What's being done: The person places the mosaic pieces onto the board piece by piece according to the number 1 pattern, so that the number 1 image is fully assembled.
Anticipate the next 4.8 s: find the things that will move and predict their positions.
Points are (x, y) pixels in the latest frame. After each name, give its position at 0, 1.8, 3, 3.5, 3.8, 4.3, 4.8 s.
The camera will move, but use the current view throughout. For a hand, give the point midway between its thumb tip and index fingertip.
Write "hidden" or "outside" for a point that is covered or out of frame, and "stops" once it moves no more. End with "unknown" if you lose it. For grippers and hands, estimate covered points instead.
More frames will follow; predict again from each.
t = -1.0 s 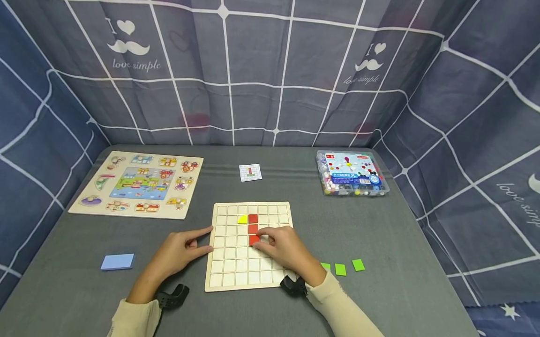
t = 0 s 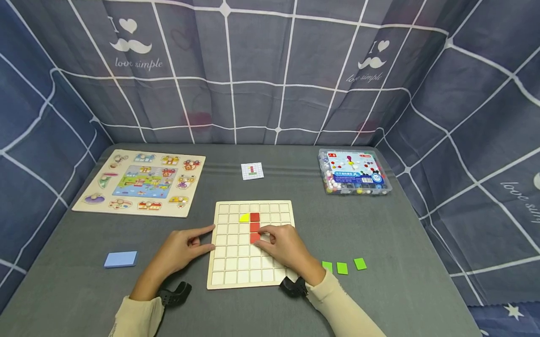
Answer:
right hand: (253, 241) (292, 242) (359, 266) (361, 266) stops

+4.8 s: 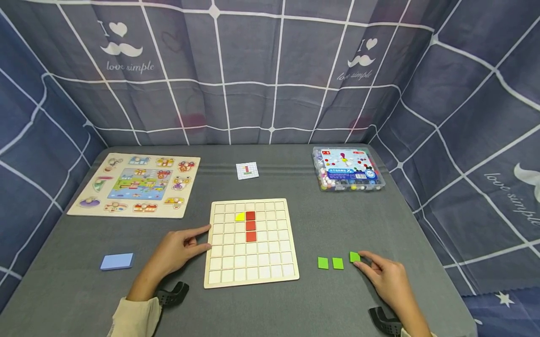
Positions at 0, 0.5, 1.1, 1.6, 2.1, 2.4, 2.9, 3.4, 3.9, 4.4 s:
green square mosaic tile: (354, 256) (350, 246) (314, 241) (289, 244) (269, 243) (258, 247) (242, 249) stops
right hand: (357, 262) (351, 252) (316, 247) (288, 249) (268, 249) (256, 253) (240, 255) stops

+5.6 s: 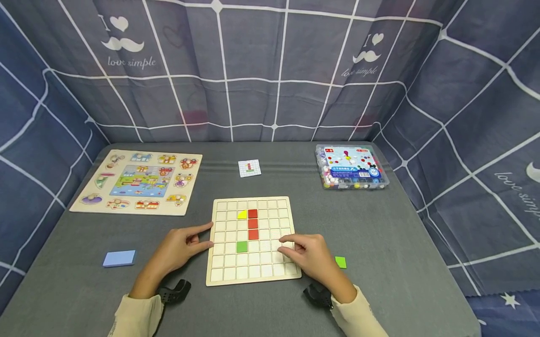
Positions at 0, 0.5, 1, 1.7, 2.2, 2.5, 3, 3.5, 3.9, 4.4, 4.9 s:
green square mosaic tile: (341, 262) (341, 262) (341, 262) (341, 262) (340, 263) (340, 263) (337, 258) (332, 253) (318, 249) (292, 245) (272, 247)
right hand: (277, 249) (316, 260) (342, 269) (341, 268) (342, 268) (342, 268) (338, 263) (333, 258) (318, 254) (291, 249) (271, 252)

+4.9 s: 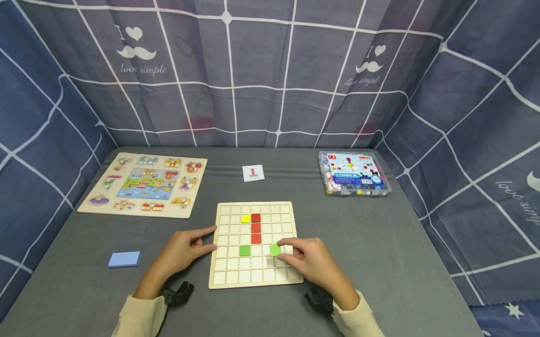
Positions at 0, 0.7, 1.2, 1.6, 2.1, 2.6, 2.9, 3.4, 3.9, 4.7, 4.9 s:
green square mosaic tile: (275, 250) (258, 249) stops
right hand: (274, 255) (257, 256) (256, 254) (255, 253) (255, 253) (256, 253) (256, 253) (263, 252) (285, 258) (327, 270) (329, 272)

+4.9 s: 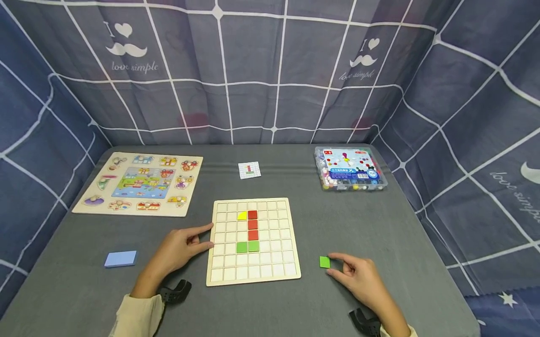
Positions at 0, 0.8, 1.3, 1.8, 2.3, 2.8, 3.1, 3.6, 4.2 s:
green square mosaic tile: (325, 262) (325, 262) (325, 261) (322, 257) (302, 246) (286, 240) (276, 243) (268, 245) hidden
right hand: (326, 267) (324, 267) (325, 267) (322, 263) (301, 251) (285, 245) (274, 247) (267, 249) unknown

